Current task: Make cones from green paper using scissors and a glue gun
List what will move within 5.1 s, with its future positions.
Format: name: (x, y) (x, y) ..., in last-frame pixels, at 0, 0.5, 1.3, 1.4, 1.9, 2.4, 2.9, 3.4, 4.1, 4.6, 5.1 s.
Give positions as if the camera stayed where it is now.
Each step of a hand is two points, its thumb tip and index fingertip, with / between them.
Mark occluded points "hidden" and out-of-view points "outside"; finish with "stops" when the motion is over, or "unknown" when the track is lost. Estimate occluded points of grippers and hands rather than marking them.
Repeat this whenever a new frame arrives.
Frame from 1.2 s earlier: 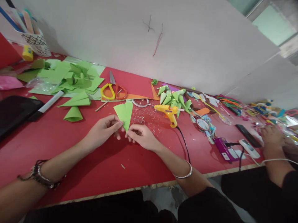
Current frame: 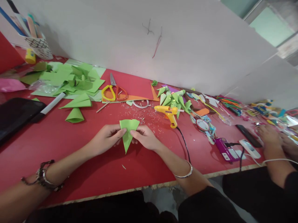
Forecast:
green paper cone: (128, 132) (125, 138) (123, 141) (123, 141) (122, 141) (122, 142) (124, 148) (121, 144) (122, 124) (121, 124) (114, 116)
left hand: (128, 130)/(125, 140) (128, 132)/(125, 141) (126, 133)/(118, 142) (126, 134)/(118, 142) (126, 134)/(118, 142) (125, 134)/(117, 142) (128, 140)/(120, 149) (125, 136)/(121, 144) (118, 128)/(114, 133) (124, 131)/(124, 118) (119, 120)/(114, 133)
right hand: (129, 132)/(131, 140) (128, 135)/(131, 138) (131, 131)/(130, 132) (130, 131)/(129, 131) (131, 129)/(129, 131) (130, 129)/(129, 133) (134, 124)/(134, 129) (138, 120)/(138, 131) (134, 120)/(133, 128) (128, 126)/(129, 129) (134, 97)/(128, 96)

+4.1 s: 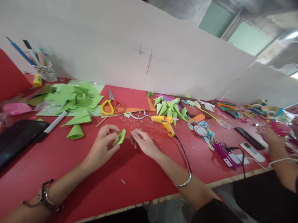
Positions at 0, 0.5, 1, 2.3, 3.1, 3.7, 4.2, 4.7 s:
green paper cone: (121, 137) (120, 138) (113, 130) (117, 138) (111, 122) (104, 121) (114, 111) (119, 116)
yellow and red scissors: (112, 104) (112, 104) (112, 104) (130, 98) (146, 129) (139, 138) (139, 137) (139, 135)
left hand: (117, 142)/(113, 147) (123, 144)/(122, 132) (117, 133)/(113, 147) (118, 139)/(111, 150) (109, 117)/(102, 127) (101, 113)/(96, 124) (110, 103)/(106, 113) (120, 108)/(110, 118)
right hand: (132, 132)/(131, 140) (127, 139)/(128, 142) (131, 111)/(125, 111) (126, 109)/(130, 109) (140, 137)/(137, 135) (135, 144)/(138, 143) (138, 145)/(138, 144) (138, 141)/(137, 144)

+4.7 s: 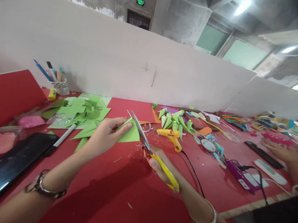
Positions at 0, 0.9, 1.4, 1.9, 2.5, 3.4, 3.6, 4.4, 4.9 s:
green paper cone: (130, 132) (129, 131) (126, 146) (120, 139) (104, 129) (110, 137) (111, 141) (110, 149) (111, 152)
yellow and red scissors: (150, 154) (150, 153) (144, 136) (139, 123) (122, 115) (124, 117) stops
left hand: (131, 124)/(121, 134) (131, 124)/(122, 134) (130, 145)/(130, 137) (117, 139)/(116, 129) (111, 142)/(114, 132) (123, 146)/(121, 149) (125, 150)/(124, 152) (128, 154)/(121, 161) (129, 155)/(124, 163)

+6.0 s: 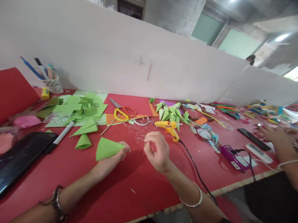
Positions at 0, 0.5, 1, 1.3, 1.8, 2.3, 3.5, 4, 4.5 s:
green paper cone: (108, 149) (116, 149) (124, 148) (137, 136) (129, 146) (126, 141) (130, 145) (133, 137) (131, 138)
right hand: (146, 141)/(141, 139) (130, 151)/(126, 148) (130, 151)/(132, 152) (139, 138)/(140, 143) (133, 147)/(137, 151) (135, 148)/(130, 134) (134, 146)/(134, 145) (139, 138)/(141, 141) (139, 140)/(137, 141)

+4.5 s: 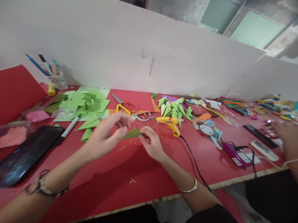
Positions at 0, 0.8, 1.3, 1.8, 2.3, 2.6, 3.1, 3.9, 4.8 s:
green paper cone: (132, 134) (125, 138) (124, 140) (127, 140) (129, 144) (128, 143) (129, 141) (130, 135) (131, 137)
left hand: (124, 129)/(130, 123) (132, 139)/(131, 149) (131, 141)/(130, 149) (131, 143)/(132, 145) (130, 147)/(132, 146) (131, 147)/(133, 144) (129, 145)/(130, 143) (130, 142)/(129, 139) (126, 141)/(123, 145)
right hand: (140, 135)/(137, 137) (136, 143)/(129, 130) (135, 145)/(126, 134) (136, 144)/(129, 137) (136, 143)/(131, 142) (134, 144)/(130, 141) (134, 144)/(132, 143) (136, 144)/(131, 140) (134, 142)/(135, 144)

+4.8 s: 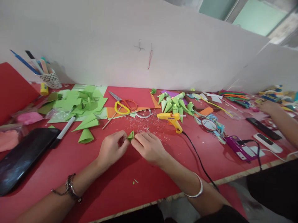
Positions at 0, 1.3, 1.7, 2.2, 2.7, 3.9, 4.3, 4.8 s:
green paper cone: (131, 136) (131, 145) (133, 142) (134, 144) (138, 136) (133, 139) (136, 130) (134, 130)
flattened green paper cone: (88, 120) (88, 120) (88, 120) (88, 120) (88, 120) (88, 120) (88, 122) (99, 115)
left hand: (126, 140)/(124, 145) (133, 157)/(127, 151) (131, 150)/(120, 155) (130, 151)/(121, 155) (124, 137)/(121, 148) (122, 154)/(123, 144) (94, 127)/(87, 115) (102, 120)/(99, 113)
right hand: (135, 142)/(135, 143) (132, 150)/(130, 151) (136, 145)/(135, 145) (131, 159)/(129, 146) (140, 137)/(134, 135) (135, 142)/(135, 145) (139, 133)/(136, 135) (138, 135)/(132, 133)

